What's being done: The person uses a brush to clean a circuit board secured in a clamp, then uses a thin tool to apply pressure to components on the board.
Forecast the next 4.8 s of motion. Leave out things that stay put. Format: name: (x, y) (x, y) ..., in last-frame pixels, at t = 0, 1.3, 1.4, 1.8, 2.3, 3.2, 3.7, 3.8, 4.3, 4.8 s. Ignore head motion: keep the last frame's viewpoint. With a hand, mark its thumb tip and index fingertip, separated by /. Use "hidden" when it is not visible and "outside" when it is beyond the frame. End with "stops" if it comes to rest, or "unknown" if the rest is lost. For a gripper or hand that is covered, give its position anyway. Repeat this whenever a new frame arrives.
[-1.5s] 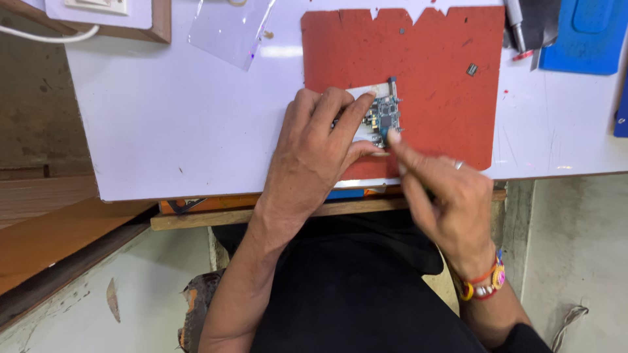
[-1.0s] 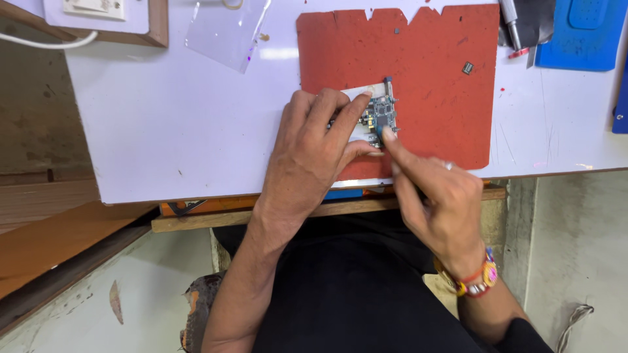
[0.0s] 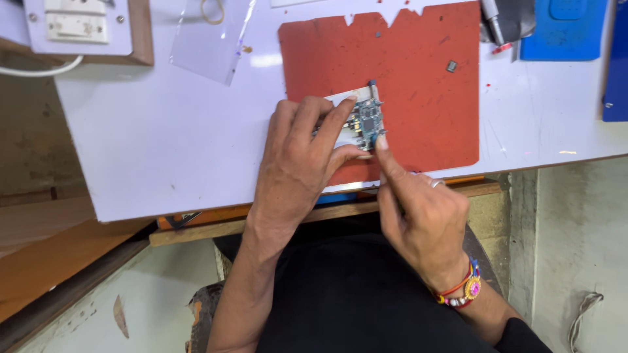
blue and green toothbrush: (376, 142) (374, 139) (375, 128) (386, 121) (382, 139) (405, 157) (364, 141) (364, 141) (371, 154) (358, 143)
metal clamp with circuit board: (350, 120) (351, 117) (350, 118) (360, 115) (361, 114) (347, 111) (338, 111) (337, 107) (348, 100) (348, 90)
left hand: (365, 157)/(351, 98) (366, 156)/(352, 95) (368, 159)/(352, 98) (366, 152)/(361, 94) (362, 150)/(357, 98) (334, 151)/(359, 101) (363, 167)/(331, 116) (358, 165)/(329, 120) (347, 160)/(341, 119) (345, 154)/(340, 90)
right hand: (389, 173)/(381, 131) (385, 171)/(380, 131) (382, 162)/(380, 125) (393, 162)/(395, 121) (391, 179)/(393, 132) (408, 168)/(399, 129) (380, 162)/(367, 130) (375, 159)/(365, 129) (366, 161)/(362, 126) (364, 163)/(357, 129)

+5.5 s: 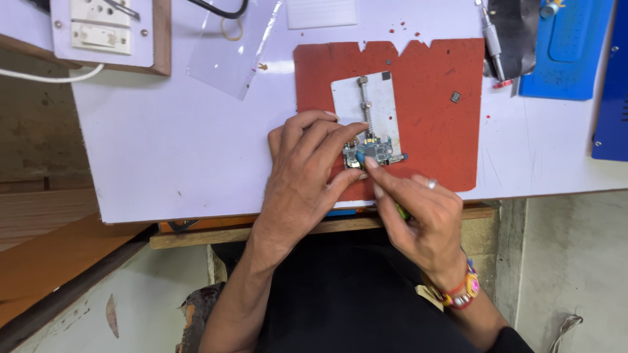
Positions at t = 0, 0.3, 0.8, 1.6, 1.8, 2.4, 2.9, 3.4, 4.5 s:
blue and green toothbrush: (369, 167) (367, 157) (369, 152) (371, 161) (375, 160) (374, 159) (369, 158) (363, 148) (373, 158)

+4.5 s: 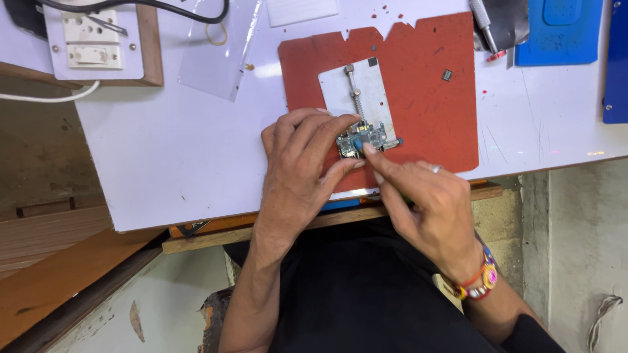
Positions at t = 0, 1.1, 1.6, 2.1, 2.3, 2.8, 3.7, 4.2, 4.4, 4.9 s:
metal clamp with circuit board: (358, 107) (371, 113) (370, 110) (371, 112) (374, 112) (374, 105) (375, 109) (378, 105) stops
left hand: (363, 166)/(354, 118) (366, 167)/(360, 124) (364, 164)/(357, 135) (367, 167)/(357, 139) (367, 168)/(362, 135) (367, 162)/(367, 124) (364, 163)/(365, 119) (363, 161)/(369, 116) stops
right hand: (385, 173)/(367, 141) (386, 182)/(377, 143) (385, 177)/(373, 144) (399, 175)/(372, 148) (397, 175)/(371, 145) (387, 170)/(370, 139) (394, 180)/(378, 139) stops

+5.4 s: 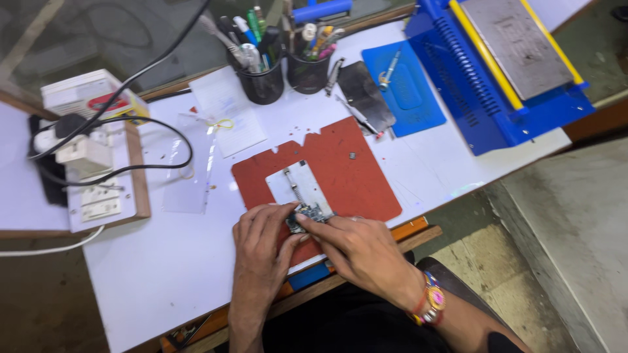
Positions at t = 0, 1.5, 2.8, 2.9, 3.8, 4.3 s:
blue and green toothbrush: (297, 217) (297, 215) (302, 216) (310, 223) (309, 222) (303, 215)
right hand: (324, 243)/(302, 217) (322, 238)/(299, 214) (328, 242)/(308, 216) (327, 245)/(306, 218) (337, 244)/(311, 219) (325, 237)/(304, 209)

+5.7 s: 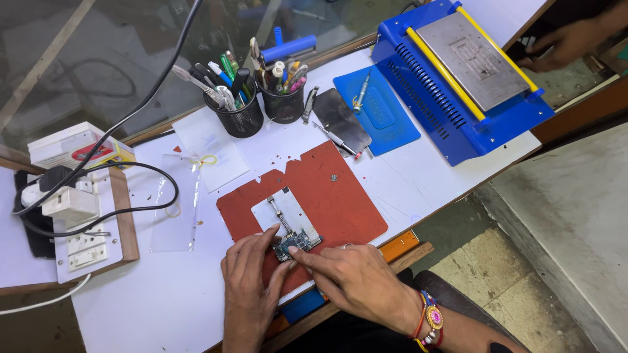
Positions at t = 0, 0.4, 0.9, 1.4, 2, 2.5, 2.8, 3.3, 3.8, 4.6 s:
blue and green toothbrush: (287, 248) (287, 249) (288, 247) (287, 242) (387, 263) (330, 250) (297, 245) (312, 246) (297, 242) (309, 236)
right hand: (313, 272)/(290, 247) (313, 272)/(291, 248) (314, 272)/(292, 244) (312, 268)/(289, 240) (376, 257)/(359, 218) (338, 261)/(326, 224) (318, 275)/(299, 243) (326, 253)/(315, 238) (314, 244)/(301, 236) (329, 242)/(288, 242)

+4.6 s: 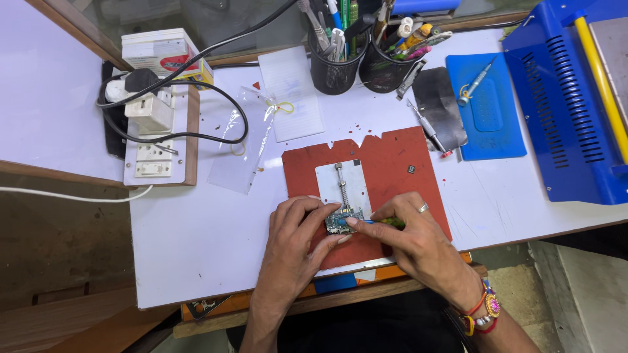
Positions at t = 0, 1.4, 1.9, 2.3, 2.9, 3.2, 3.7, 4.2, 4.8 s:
blue and green toothbrush: (371, 222) (364, 222) (359, 218) (363, 221) (362, 220) (356, 221) (372, 219) (360, 218) (363, 220)
right hand: (388, 233)/(348, 222) (385, 231)/(346, 221) (386, 230)/(346, 218) (385, 227)/(344, 220) (385, 230)/(351, 223) (377, 231)/(342, 221) (382, 229)/(344, 220) (380, 228)/(346, 220) (375, 229)/(340, 219)

